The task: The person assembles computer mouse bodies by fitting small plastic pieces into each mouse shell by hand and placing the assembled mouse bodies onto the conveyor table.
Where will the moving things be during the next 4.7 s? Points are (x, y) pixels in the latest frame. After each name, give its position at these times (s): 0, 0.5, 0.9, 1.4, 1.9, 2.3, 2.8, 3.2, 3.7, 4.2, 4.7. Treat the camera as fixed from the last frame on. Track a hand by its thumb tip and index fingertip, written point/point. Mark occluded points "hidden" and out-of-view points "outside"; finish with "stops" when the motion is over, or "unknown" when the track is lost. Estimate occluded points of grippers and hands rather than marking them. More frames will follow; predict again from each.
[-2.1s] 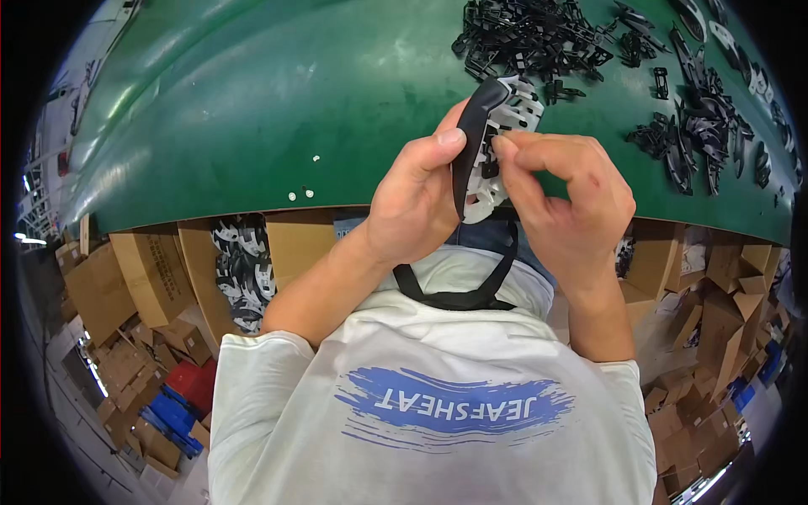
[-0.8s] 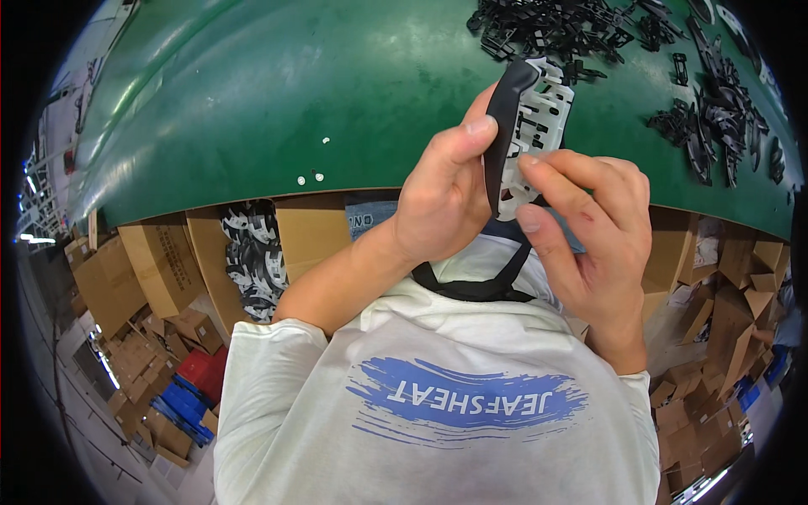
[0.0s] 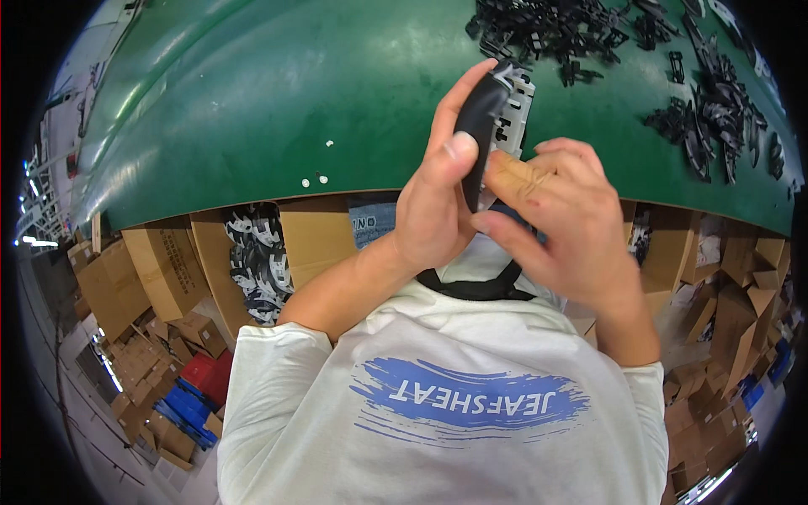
black and white mouse shell: (495, 133) (447, 110) (193, 196) (226, 293) hidden hidden hidden hidden hidden hidden hidden
black and white mouse shell: outside outside outside outside outside outside outside outside (478, 2) (482, 71) (532, 113)
small black plastic clip: (469, 121) (439, 108) hidden hidden hidden hidden hidden hidden hidden hidden hidden
small black plastic clip: hidden hidden hidden hidden hidden hidden hidden hidden (589, 68) (610, 72) (524, 124)
left hand: (467, 134)/(486, 71) (357, 90)/(432, 36) (163, 219)/(170, 179) (228, 287)/(212, 288) (229, 237)/(211, 247) (186, 81)/(172, 64) outside outside unknown
right hand: (481, 231)/(481, 188) (531, 175)/(535, 134) (625, 108)/(633, 97) (584, 83)/(597, 69) (599, 77)/(607, 59) (580, 97)/(586, 78) (586, 89)/(597, 72) (625, 87)/(627, 74) (607, 87)/(616, 65) (621, 87)/(627, 72) (549, 119)/(567, 91)

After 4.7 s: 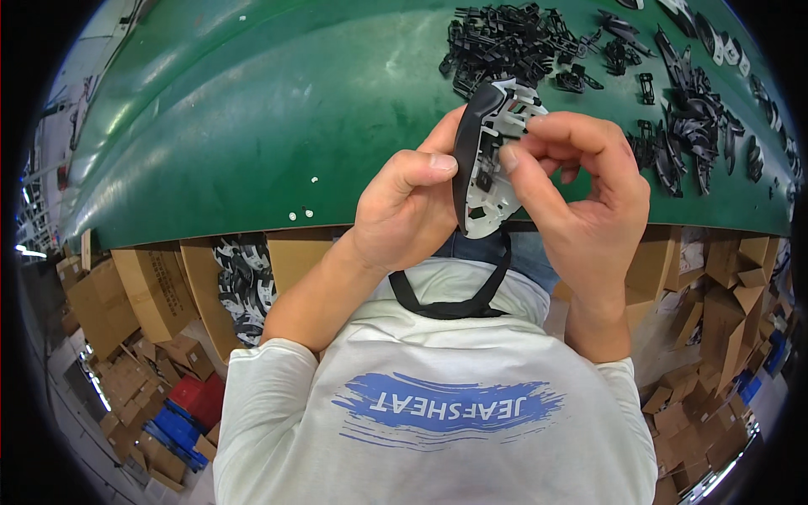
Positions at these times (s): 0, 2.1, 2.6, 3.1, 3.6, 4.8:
black and white mouse shell: (495, 157) (505, 178) (503, 178) (510, 160) (493, 163) (480, 172)
small black plastic clip: (490, 164) (501, 183) (500, 175) (499, 168) (498, 159) hidden
left hand: (445, 156)/(508, 103) (453, 135)/(520, 121) (485, 166)/(513, 112) (453, 122)/(516, 87) (419, 101)/(516, 86) (446, 166)/(481, 120)
right hand: (514, 158)/(530, 131) (495, 257)/(509, 209) (483, 272)/(496, 215) (469, 256)/(510, 202) (495, 283)/(507, 263) (456, 252)/(472, 208)

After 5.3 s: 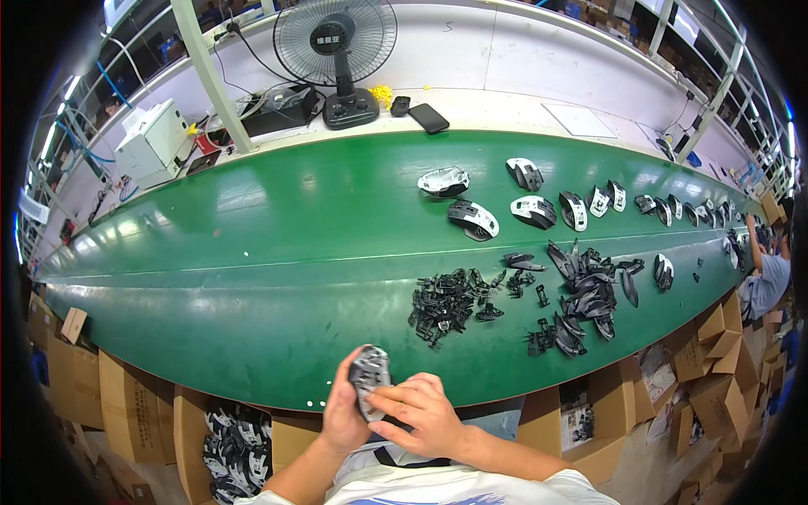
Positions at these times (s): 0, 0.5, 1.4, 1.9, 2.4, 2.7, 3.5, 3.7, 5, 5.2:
black and white mouse shell: (370, 381) (185, 467) hidden hidden hidden hidden hidden hidden hidden hidden
black and white mouse shell: (444, 182) (444, 182) (444, 182) (425, 177) (352, 222) (322, 313) (397, 334) (395, 330) (389, 348) (387, 349)
small black plastic clip: hidden hidden hidden hidden (467, 315) (489, 301) (416, 377) (434, 358) hidden hidden
left hand: (331, 381)/(357, 349) (189, 455)/(179, 453) (199, 358)/(178, 344) (424, 183)/(391, 153) (347, 212)/(335, 209) (314, 297)/(321, 281) (380, 317)/(382, 293) (361, 308)/(389, 289) (330, 326)/(355, 306) (327, 326)/(353, 308)
right hand: (377, 423)/(379, 397) (450, 347)/(451, 324) (469, 324)/(471, 312) (464, 322)/(471, 310) (471, 324)/(477, 320) (487, 316)/(494, 304) (421, 390)/(423, 376) (439, 370)/(438, 352) (492, 331)/(496, 322) (500, 320)/(499, 306)

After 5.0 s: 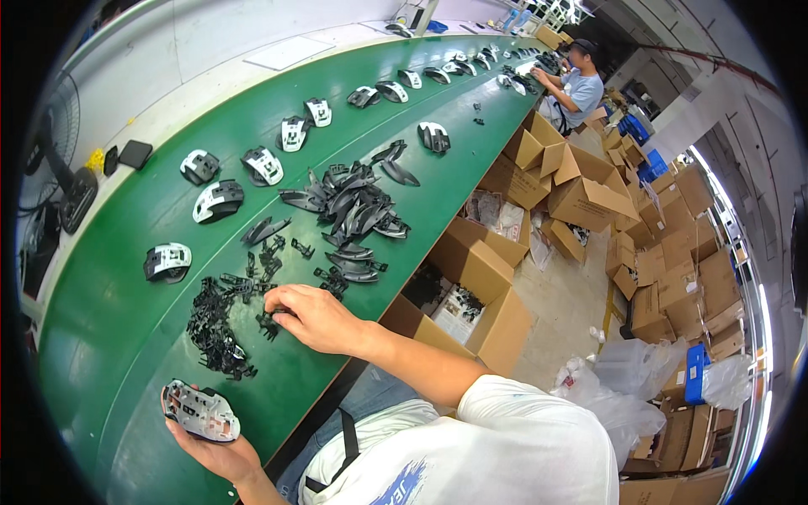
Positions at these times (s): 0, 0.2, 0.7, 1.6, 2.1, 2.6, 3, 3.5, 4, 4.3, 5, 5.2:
black and white mouse shell: (201, 412) (200, 415) (202, 421) (188, 427) (154, 433) (148, 438) (153, 444) (167, 432) (186, 444) (197, 425) (200, 431) (203, 428)
small black plastic clip: hidden hidden hidden hidden hidden (252, 420) (255, 419) (260, 397) (215, 408) (216, 402) (229, 412) (226, 411)
left hand: (168, 423)/(169, 388) (166, 425)/(169, 392) (169, 431)/(170, 397) (179, 424)/(174, 396) (167, 432)/(149, 403) (169, 444)/(144, 420) (178, 448)/(150, 418) (158, 425)/(154, 377) (171, 430)/(172, 379) (177, 411)/(183, 364) (178, 416)/(183, 372) (190, 421)/(187, 372)
right hand: (279, 315)/(274, 306) (279, 298)/(266, 288) (261, 283)/(252, 267) (257, 281)/(235, 267) (275, 441)/(220, 412) (264, 434)/(231, 399) (265, 423)/(249, 411) (271, 401)/(262, 391) (224, 401)/(207, 384) (225, 393)/(210, 388) (276, 442)/(238, 420) (279, 447)/(240, 419)

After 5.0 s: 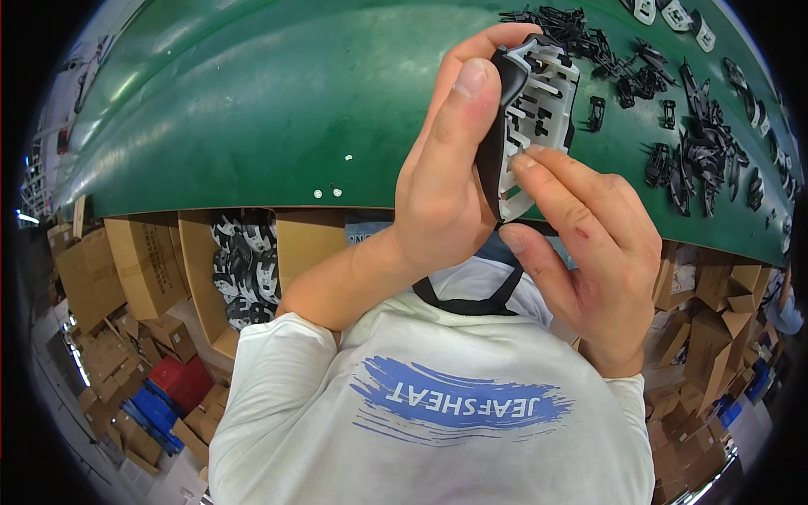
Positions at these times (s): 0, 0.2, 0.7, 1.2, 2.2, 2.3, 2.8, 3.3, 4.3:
black and white mouse shell: (530, 126) (534, 127) (529, 146) (506, 104) (434, 110) (445, 104) (443, 108) (409, 80) (201, 304)
small black plastic clip: (514, 141) (512, 135) (506, 119) (500, 102) hidden hidden hidden hidden hidden
left hand: (467, 58)/(533, 37) (494, 88)/(533, 43) (497, 104)/(516, 66) (398, 28)/(516, 26) (366, 83)/(421, 48) (387, 71)/(440, 42) (398, 74)/(444, 51) (378, 48)/(435, 26) (197, 294)/(186, 301)
right hand: (513, 233)/(527, 165) (504, 240)/(522, 166) (502, 243)/(505, 194) (531, 205)/(543, 165) (462, 223)/(461, 159) (470, 215)/(469, 152) (459, 215)/(450, 157) (428, 181)/(432, 128) (558, 134)/(560, 116)

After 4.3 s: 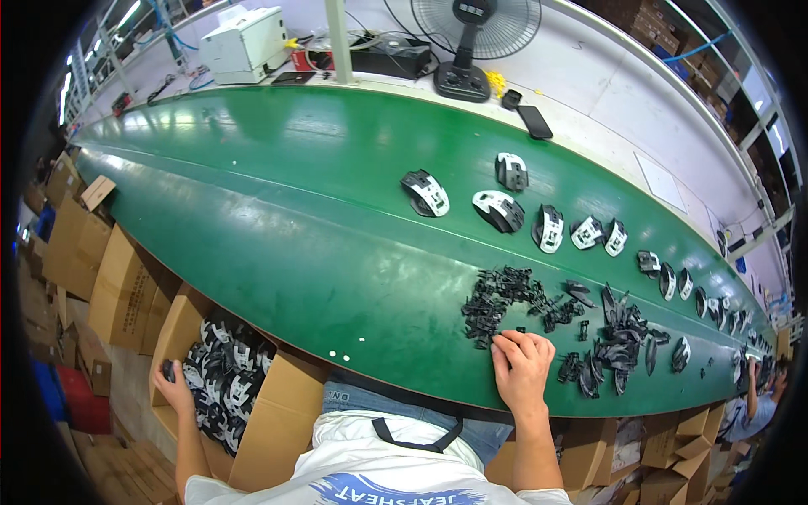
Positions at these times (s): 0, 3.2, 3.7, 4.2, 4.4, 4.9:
black and white mouse shell: (425, 193) (425, 193) (396, 190) (380, 167) (355, 173) (481, 334)
small black plastic clip: (525, 341) (525, 341) (521, 342) (520, 343) (518, 340) (522, 359)

